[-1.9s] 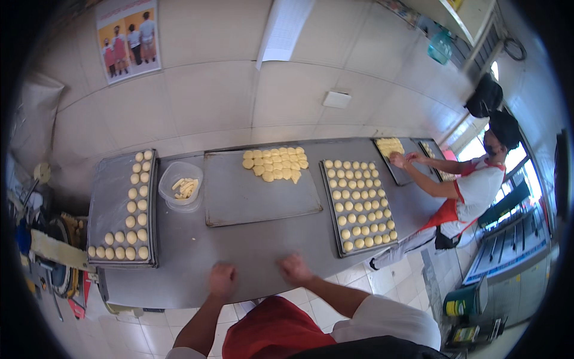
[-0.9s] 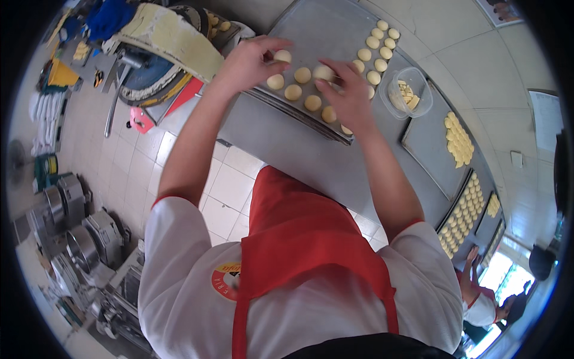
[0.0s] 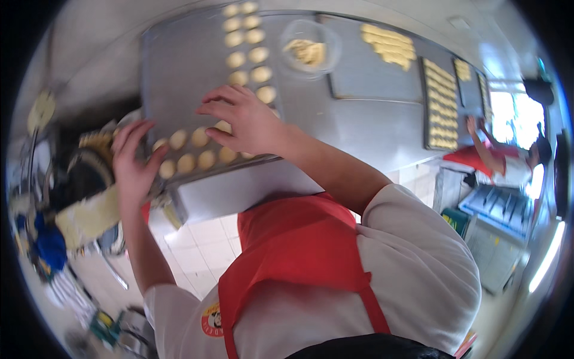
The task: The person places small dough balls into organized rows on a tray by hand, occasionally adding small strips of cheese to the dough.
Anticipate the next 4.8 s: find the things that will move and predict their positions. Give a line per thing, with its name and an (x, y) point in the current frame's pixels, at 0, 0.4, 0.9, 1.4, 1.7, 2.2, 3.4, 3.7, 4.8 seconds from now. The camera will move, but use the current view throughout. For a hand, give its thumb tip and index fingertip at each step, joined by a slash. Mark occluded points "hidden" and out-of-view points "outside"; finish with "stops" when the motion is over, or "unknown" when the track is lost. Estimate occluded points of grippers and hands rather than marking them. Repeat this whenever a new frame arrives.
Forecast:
dough ball: hidden (380, 52) (366, 81) hidden hidden hidden hidden (336, 152) (201, 111)
dough ball: hidden (387, 59) (407, 139) (387, 141) (375, 142) hidden hidden (379, 147) (221, 103)
left hand: (164, 146)/(157, 125) (371, 81)/(371, 70) (362, 91)/(368, 87) (332, 144)/(331, 133) (344, 151)/(346, 138) (348, 136)/(350, 129) (348, 139)/(350, 134) (342, 150)/(340, 137) (203, 118)/(203, 101)
right hand: (221, 127)/(211, 110) (383, 66)/(385, 60) (412, 149)/(413, 142) (372, 137)/(373, 132) (362, 153)/(363, 148) (368, 138)/(367, 132) (360, 147)/(359, 140) (380, 146)/(379, 138) (227, 109)/(216, 99)

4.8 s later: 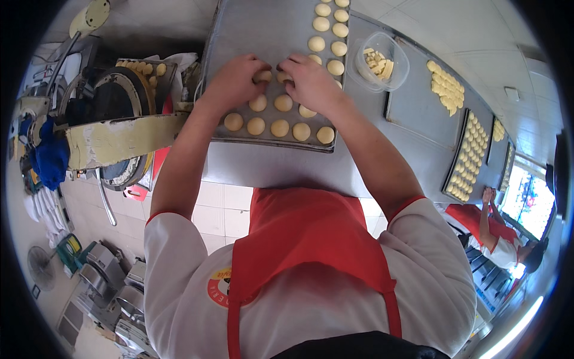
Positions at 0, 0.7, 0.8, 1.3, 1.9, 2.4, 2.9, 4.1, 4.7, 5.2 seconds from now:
dough ball: hidden hidden (459, 115) (467, 151) (365, 153) hidden hidden hidden (326, 91) (267, 52)
dough ball: hidden hidden hidden hidden (499, 133) hidden hidden hidden (393, 114) (291, 53)
left hand: (262, 83)/(268, 67) (282, 116)/(290, 71) (334, 124)/(350, 84) (454, 156)/(455, 142) (372, 157)/(371, 143) (377, 142)/(380, 133) (367, 142)/(371, 134) (391, 153)/(392, 148) (338, 105)/(328, 85) (271, 60)/(269, 43)
right hand: (289, 85)/(282, 71) (424, 115)/(430, 105) (443, 120)/(449, 112) (469, 152)/(470, 144) (491, 135)/(494, 132) (392, 158)/(395, 150) (400, 155)/(402, 147) (403, 162)/(404, 159) (391, 120)/(390, 107) (295, 63)/(286, 48)

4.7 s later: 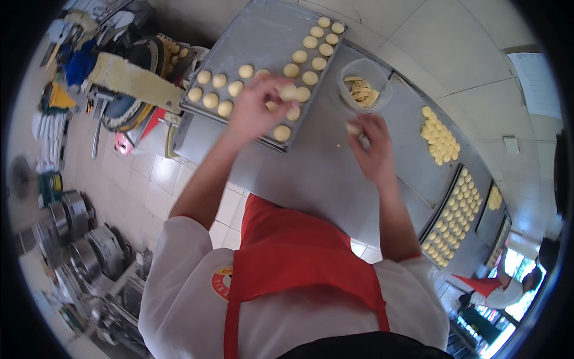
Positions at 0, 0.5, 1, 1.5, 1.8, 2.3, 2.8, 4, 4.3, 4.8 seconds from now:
dough ball: (287, 92) (260, 61) (257, 56) stops
dough ball: (354, 128) (277, 65) (274, 61) stops
dough ball: hidden hidden hidden (422, 131) (417, 146) (326, 200) hidden hidden hidden (351, 170)
dough ball: hidden hidden hidden (449, 159) (421, 220) (388, 222) hidden hidden hidden (398, 206)
left hand: (295, 106)/(290, 86) (260, 67)/(263, 55) (266, 62)/(269, 37) (416, 139)/(420, 132) (412, 152)/(419, 146) (328, 204)/(335, 194) (337, 198)/(343, 191) (353, 186)/(357, 183) (364, 188)/(368, 184) (351, 177)/(351, 157)
right hand: (351, 134)/(352, 121) (278, 73)/(274, 60) (375, 125)/(383, 113) (448, 168)/(453, 162) (421, 223)/(422, 212) (385, 222)/(391, 213) (383, 217)/(387, 213) (386, 213)/(390, 207) (381, 209)/(383, 203) (391, 208)/(394, 200)

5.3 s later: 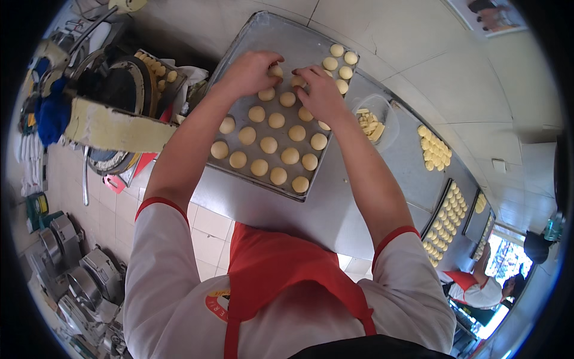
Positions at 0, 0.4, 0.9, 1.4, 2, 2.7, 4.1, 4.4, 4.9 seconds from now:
dough ball: (422, 131) (422, 131) (422, 131) (420, 136) hidden hidden hidden (357, 218) (225, 93)
dough ball: hidden hidden (429, 163) (423, 225) hidden hidden hidden (391, 240) (270, 111)
left hand: (277, 80)/(279, 62) (274, 83)/(279, 65) (394, 152)/(406, 141) (412, 138)/(416, 135) (352, 207)/(355, 201) (356, 216)/(360, 208) (364, 206)/(366, 202) (359, 221)/(358, 212) (230, 101)/(230, 84)
right hand: (297, 91)/(294, 75) (298, 90)/(298, 75) (419, 170)/(425, 165) (420, 232)/(423, 226) (383, 218)/(385, 211) (372, 227)/(376, 222) (383, 220)/(384, 214) (388, 239)/(390, 233) (276, 123)/(270, 101)

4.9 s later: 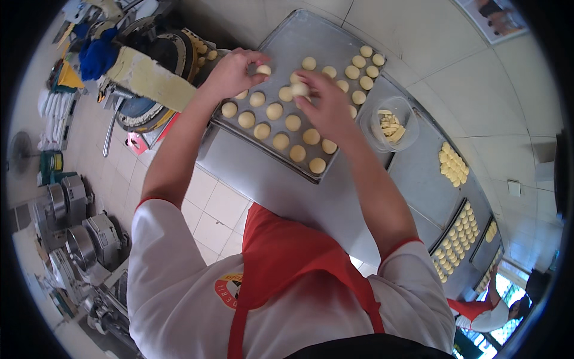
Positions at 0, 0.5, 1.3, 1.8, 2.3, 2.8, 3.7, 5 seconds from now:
dough ball: (300, 90) (269, 80) hidden hidden hidden hidden (271, 81) (271, 81)
dough ball: hidden hidden (436, 152) (346, 223) hidden hidden hidden (266, 62)
dough ball: hidden hidden (472, 185) hidden hidden hidden hidden (278, 67)
left hand: (266, 79)/(268, 64) (250, 78)/(259, 64) (431, 159)/(436, 154) (348, 225)/(356, 220) (359, 229)/(364, 223) (369, 224)/(373, 221) (381, 225)/(386, 219) (265, 67)/(275, 55)
right hand: (303, 101)/(301, 81) (271, 88)/(270, 75) (470, 193)/(474, 189) (389, 259)/(395, 254) (387, 244)/(391, 240) (379, 241)/(383, 235) (391, 232)/(391, 228) (284, 77)/(280, 62)

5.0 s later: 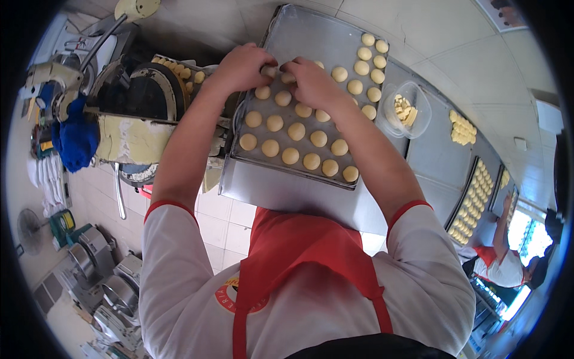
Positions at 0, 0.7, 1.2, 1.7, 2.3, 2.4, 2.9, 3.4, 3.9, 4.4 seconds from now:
dough ball: hidden hidden (466, 144) (441, 188) hidden hidden hidden hidden hidden hidden
dough ball: hidden hidden (460, 141) (468, 210) hidden hidden hidden hidden hidden hidden
left hand: (269, 78)/(276, 62) (266, 71)/(275, 53) (449, 154)/(453, 146) (420, 190)/(428, 188) (387, 204)/(389, 199) (383, 216)/(386, 211) (392, 207)/(395, 202) (400, 197)/(403, 194) (405, 193)/(409, 191) (405, 193)/(408, 189)
right hand: (294, 85)/(285, 69) (315, 103)/(310, 94) (459, 149)/(462, 141) (468, 217)/(471, 214) (424, 207)/(427, 201) (416, 220)/(419, 214) (414, 216)/(416, 209) (410, 211)/(412, 205) (406, 204)/(407, 196) (421, 203)/(422, 199)

